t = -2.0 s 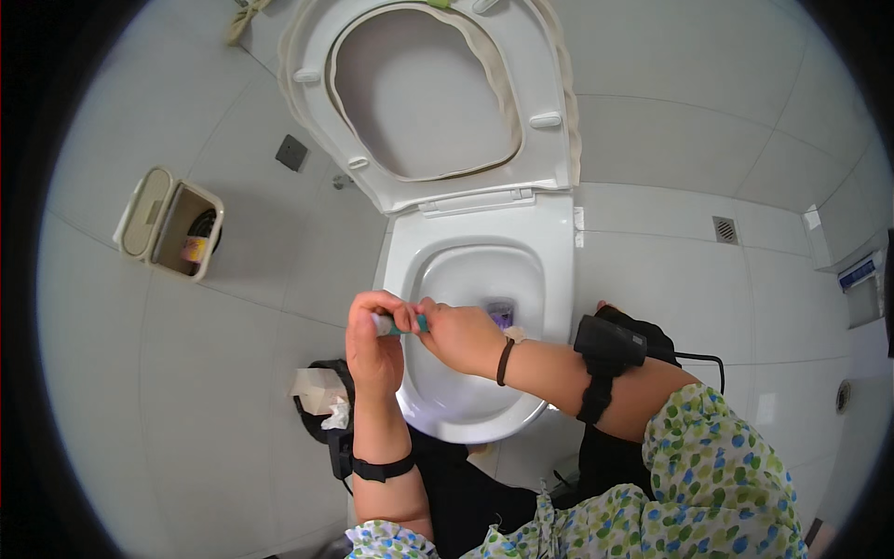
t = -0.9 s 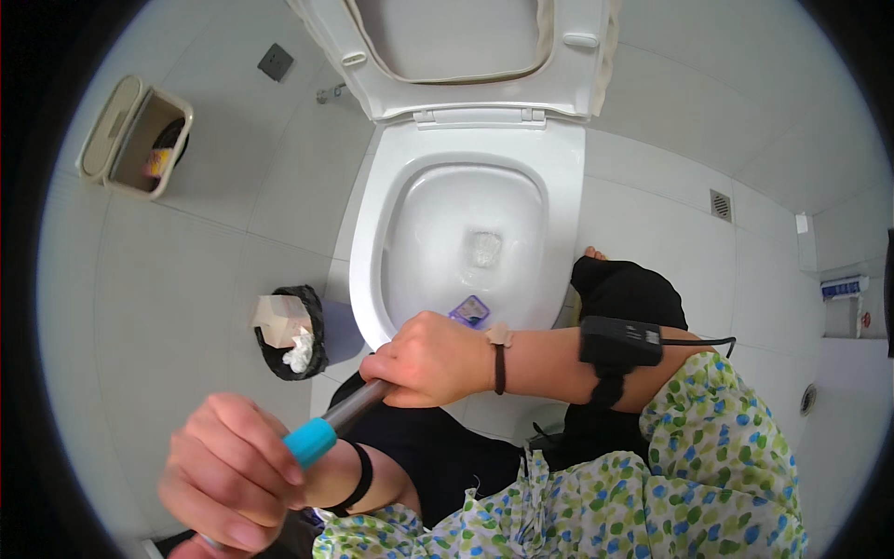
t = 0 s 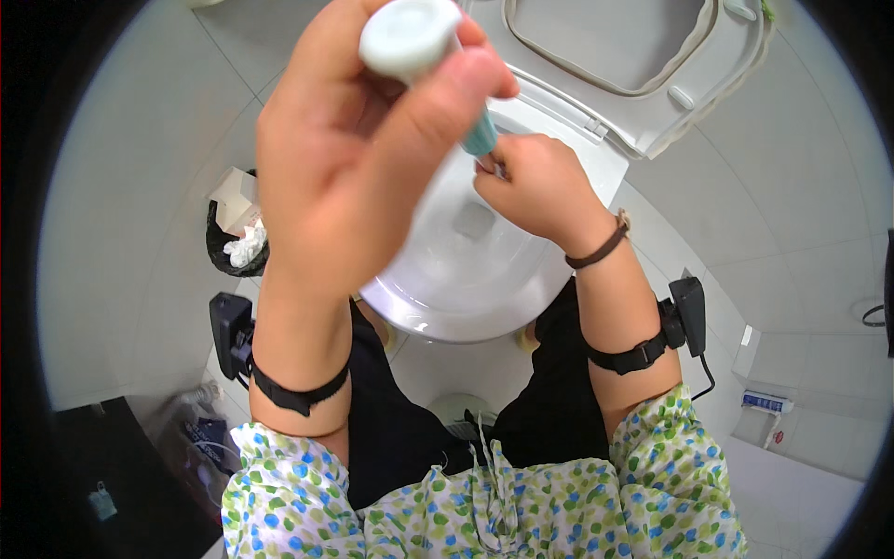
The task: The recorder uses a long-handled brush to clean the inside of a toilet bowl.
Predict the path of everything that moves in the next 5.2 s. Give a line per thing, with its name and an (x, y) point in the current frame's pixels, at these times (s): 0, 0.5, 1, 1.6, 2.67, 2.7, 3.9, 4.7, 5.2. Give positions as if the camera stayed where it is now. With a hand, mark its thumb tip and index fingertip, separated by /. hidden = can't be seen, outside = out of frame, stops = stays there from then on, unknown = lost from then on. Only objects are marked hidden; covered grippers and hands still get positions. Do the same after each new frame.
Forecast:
toilet brush with teal grip and purple head: (485, 154) (453, 48) (416, 201) (454, 182) (449, 200) (447, 203) (405, 209) (492, 207) (454, 211)
left hand: (467, 52)/(481, 12) outside (309, 48)/(357, 106) (474, 119)/(448, 148) (484, 198)/(471, 198) (481, 190)/(471, 189) (140, 300)/(363, 99) (423, 202)/(527, 122) (413, 187)/(462, 206)
right hand: (487, 178)/(495, 176) (412, 199)/(424, 186) (415, 233)/(429, 225) (441, 197)/(446, 193) (435, 218)/(431, 211) (437, 218)/(432, 211) (381, 239)/(391, 222) (473, 230)/(472, 223) (454, 226)/(448, 223)

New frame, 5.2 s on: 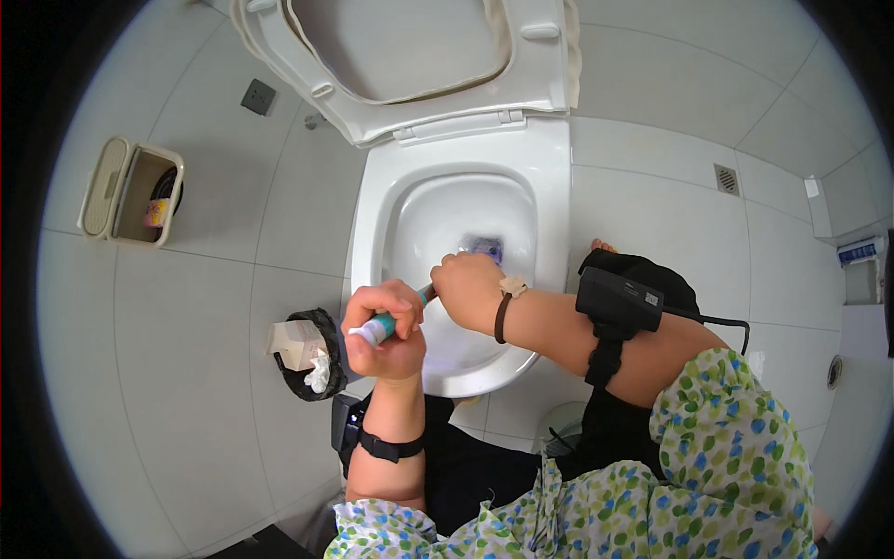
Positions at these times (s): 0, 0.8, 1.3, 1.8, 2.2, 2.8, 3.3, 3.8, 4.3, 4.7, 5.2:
toilet brush with teal grip and purple head: (423, 295) (369, 325) (373, 326) (423, 286) (385, 377) (415, 270) (514, 133) (362, 287) (296, 349) (283, 342) (279, 341)
left hand: (342, 336)/(401, 309) (193, 360)/(277, 308) (212, 385)/(292, 316) (325, 313)/(399, 292) outside/(378, 477) (426, 295)/(431, 275) (258, 271)/(279, 251) (281, 265)/(291, 231) (223, 326)/(235, 278) (212, 333)/(227, 283) (218, 331)/(234, 282)
right hand: (450, 291)/(447, 290) (394, 323)/(402, 314) (397, 323)/(401, 314) (435, 283)/(433, 279) (393, 367)/(398, 356) (441, 275)/(452, 274) (464, 164)/(485, 180) (393, 268)/(387, 253) (508, 255)/(511, 258) (506, 266)/(509, 270) (505, 265)/(505, 267)

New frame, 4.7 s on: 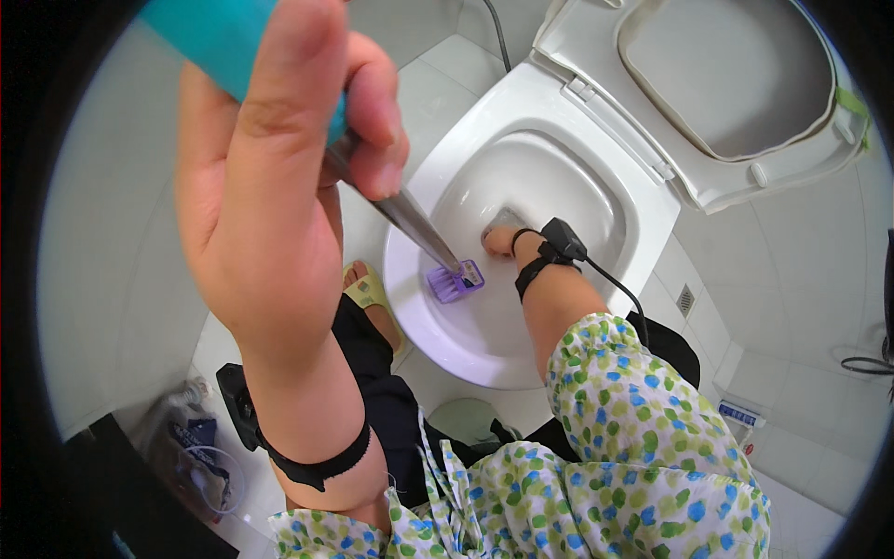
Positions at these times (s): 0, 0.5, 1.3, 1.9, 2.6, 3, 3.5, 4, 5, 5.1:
toilet brush with teal grip and purple head: (388, 200) (374, 190) (354, 190) (363, 184) (390, 170) (406, 186) (412, 181) (419, 174) (296, 104) (301, 121)
left hand: (246, 33)/outside (258, 48)/(370, 5) outside (278, 34)/outside outside (308, 34)/(405, 3) (279, 54)/(373, 9) (282, 49)/(382, 4) (216, 13)/outside (232, 30)/outside
right hand: (491, 246)/(489, 250) (493, 245)/(493, 248) (501, 244)/(501, 241) (500, 239)/(498, 241) (509, 245)/(507, 246) (537, 231)/(525, 236) (529, 234)/(517, 234) (533, 232)/(520, 235) (510, 249)/(505, 252) (506, 245)/(501, 248)

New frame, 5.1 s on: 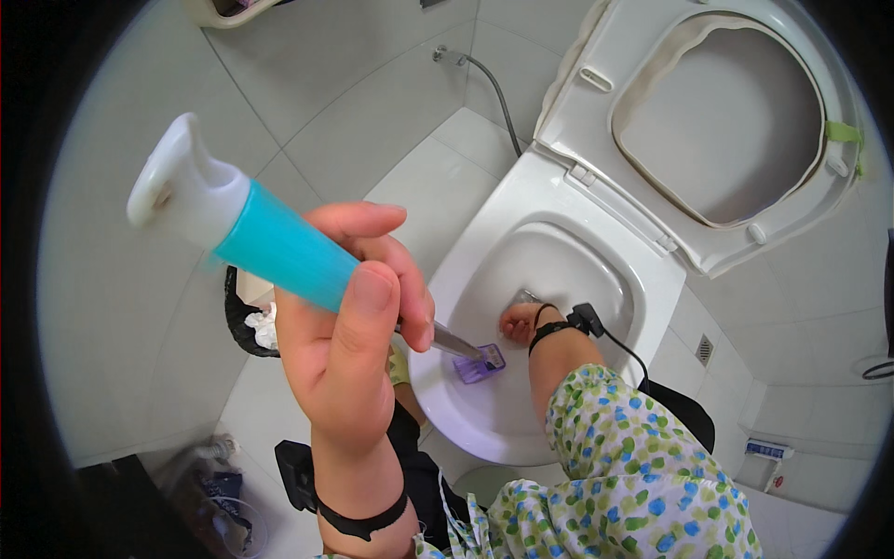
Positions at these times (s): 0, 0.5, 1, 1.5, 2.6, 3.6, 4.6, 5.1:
toilet brush with teal grip and purple head: (401, 324) (433, 296) (409, 305) (407, 303) (408, 301) (418, 301) (438, 308) (444, 319)
left hand: (347, 264)/(384, 206) (401, 241)/(426, 202) (378, 247)/(400, 209) (372, 240)/(397, 205) (351, 232)/(399, 186) (371, 224)/(412, 185) (348, 223)/(400, 185) (369, 229)/(419, 193)

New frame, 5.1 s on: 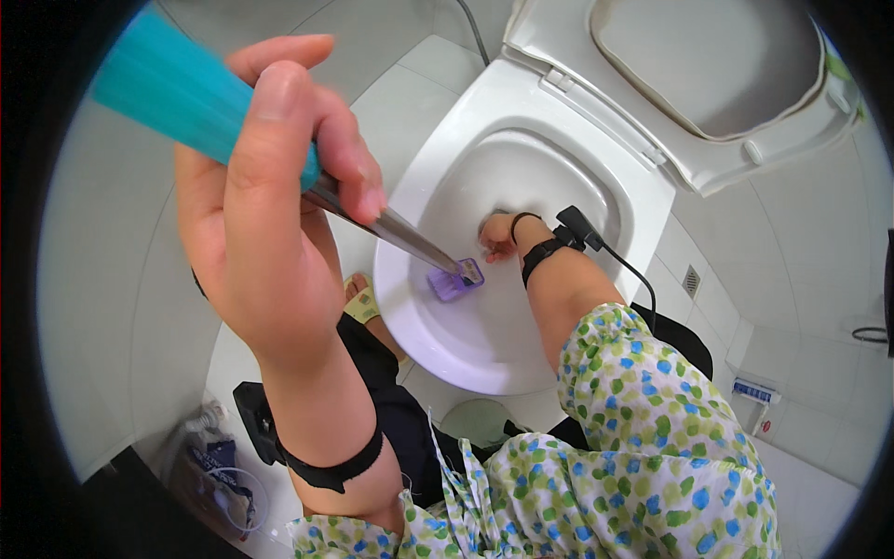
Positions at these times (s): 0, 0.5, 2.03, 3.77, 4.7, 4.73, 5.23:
toilet brush with teal grip and purple head: (374, 221) (413, 229) (469, 297) (364, 308) (654, 525) (644, 525) (640, 502)
left hand: (243, 86)/(331, 43) (293, 67)/(366, 30) (330, 246)/(441, 97) (476, 246)/(449, 177) (766, 455)/(777, 384) (764, 451)/(774, 379) (750, 435)/(737, 361)
right hand: (484, 245)/(481, 247) (561, 212)/(536, 192) (574, 219)/(563, 216) unknown

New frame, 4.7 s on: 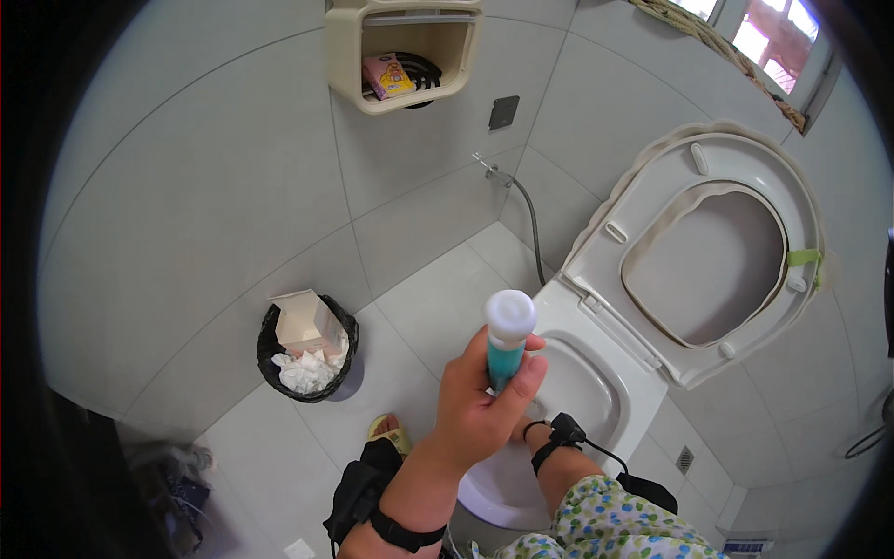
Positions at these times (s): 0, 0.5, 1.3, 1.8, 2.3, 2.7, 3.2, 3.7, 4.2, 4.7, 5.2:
toilet brush with teal grip and purple head: (501, 386) (501, 380) (492, 376) (491, 370) (475, 371) (480, 363) (474, 360) (470, 357) (484, 360) (481, 378) (513, 391)
left hand: (536, 361)/(536, 342) (533, 359)/(529, 341) (529, 350)/(523, 332) (514, 339)/(514, 320) (504, 336)/(511, 319) (507, 326)/(514, 312) (498, 320)/(508, 308) (488, 319)/(498, 306) (493, 317)/(506, 303) (482, 318)/(493, 304) (506, 320)/(520, 303)

